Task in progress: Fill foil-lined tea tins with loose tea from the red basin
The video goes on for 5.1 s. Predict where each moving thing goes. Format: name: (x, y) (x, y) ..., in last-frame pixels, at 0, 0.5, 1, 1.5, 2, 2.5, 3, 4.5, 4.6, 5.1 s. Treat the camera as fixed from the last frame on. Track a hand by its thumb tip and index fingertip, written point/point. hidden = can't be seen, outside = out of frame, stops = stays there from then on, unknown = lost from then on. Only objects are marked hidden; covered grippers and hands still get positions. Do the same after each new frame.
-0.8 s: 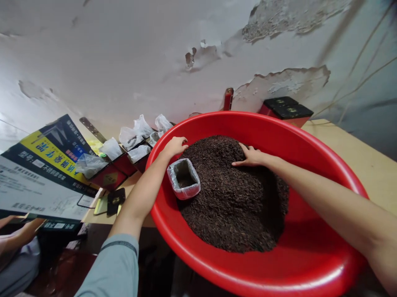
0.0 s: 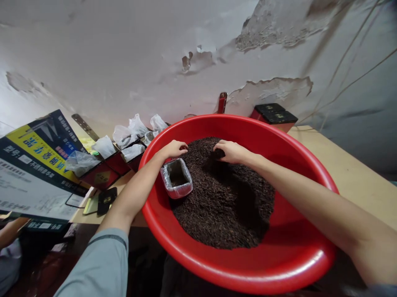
left hand: (186, 151)/(188, 149) (188, 151)/(190, 149) (180, 154)/(184, 150) (200, 165)/(204, 161) (199, 166)/(203, 162) (178, 149)/(182, 147) (182, 159)/(186, 157) (178, 162)/(182, 159) (180, 164)/(182, 161) (180, 165)/(181, 161)
right hand: (220, 158)/(214, 151) (211, 161)/(207, 161) (173, 166)/(171, 160) (219, 208)/(203, 182) (214, 181)/(206, 171) (171, 170)/(170, 163) (168, 173)/(168, 168) (166, 154)/(169, 149) (187, 145)/(190, 139) (200, 156)/(203, 153)

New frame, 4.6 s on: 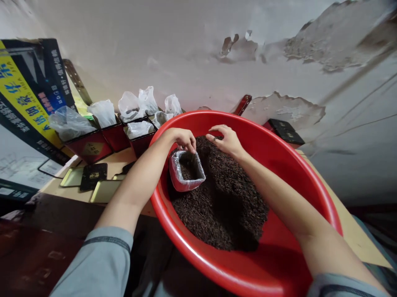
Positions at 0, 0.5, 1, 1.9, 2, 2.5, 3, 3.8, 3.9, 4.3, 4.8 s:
right hand: (206, 137)/(208, 132) (210, 151)/(212, 149) (198, 134)/(195, 138) (206, 168)/(206, 163) (207, 166)/(206, 163) (200, 138)/(197, 135) (204, 145)/(201, 149) (207, 161)/(209, 160) (210, 152)/(211, 153) (202, 134)/(201, 138) (205, 154)/(209, 145)

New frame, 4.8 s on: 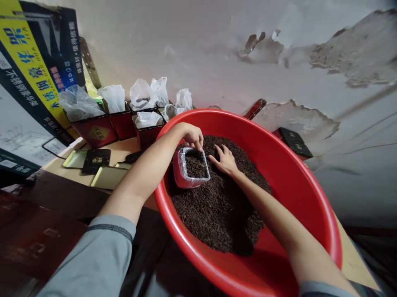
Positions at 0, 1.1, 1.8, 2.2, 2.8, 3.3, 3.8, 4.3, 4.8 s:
right hand: (210, 153)/(215, 145) (225, 137)/(220, 139) (217, 155)/(218, 161) (205, 131)/(205, 135) (216, 146)/(224, 143) (210, 150)/(213, 154) (205, 136)/(201, 142) (225, 157)/(233, 154) (214, 140)/(216, 139)

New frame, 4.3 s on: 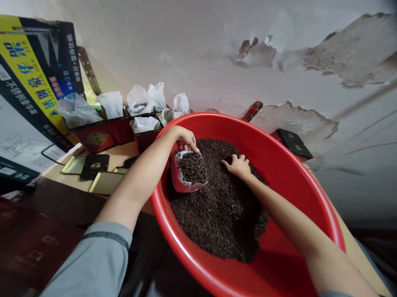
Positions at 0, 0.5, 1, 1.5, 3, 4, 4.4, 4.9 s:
clear plastic liner bag: (190, 169) (190, 169) (190, 169) (190, 169) (190, 169) (185, 166) (197, 157) (194, 154)
left hand: (198, 157)/(192, 152) (197, 156)/(193, 152) (195, 154)/(194, 153) (197, 133)/(198, 133) (207, 166)/(200, 147) (195, 151)/(191, 149) (192, 125)/(199, 119) (187, 173)/(191, 169)
right hand: (224, 161)/(232, 157) (211, 144)/(214, 143) (172, 169)/(175, 154) (170, 163)/(177, 145) (222, 189)/(217, 176) (200, 180)/(198, 169) (230, 149)/(231, 140) (207, 157)/(206, 154)

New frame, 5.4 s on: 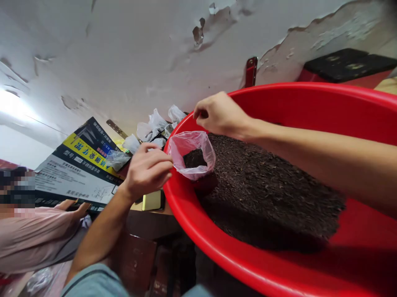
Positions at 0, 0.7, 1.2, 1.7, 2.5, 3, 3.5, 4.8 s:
left hand: (169, 169)/(170, 172) (190, 157)/(197, 164) (190, 151)/(190, 157) (187, 159)/(191, 166) (193, 160)/(200, 172) (191, 164)/(193, 174) (190, 160)/(192, 170) (188, 159)/(194, 168)
right hand: (201, 119)/(195, 118) (267, 155)/(268, 144) (263, 157)/(260, 146) (263, 156)/(259, 149) (263, 159)/(259, 150) stops

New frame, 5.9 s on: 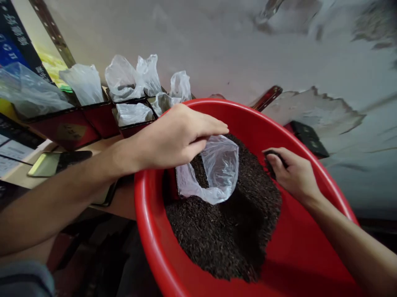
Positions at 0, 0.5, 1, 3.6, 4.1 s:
clear plastic liner bag: (208, 168) (208, 168) (208, 168) (201, 156) (210, 157)
left hand: (208, 141)/(232, 143) (191, 129)/(209, 85) (193, 138)/(213, 89) unknown
right hand: (267, 155)/(261, 154) (253, 108)/(224, 88) (240, 106)/(223, 87) (208, 196)/(209, 159) unknown

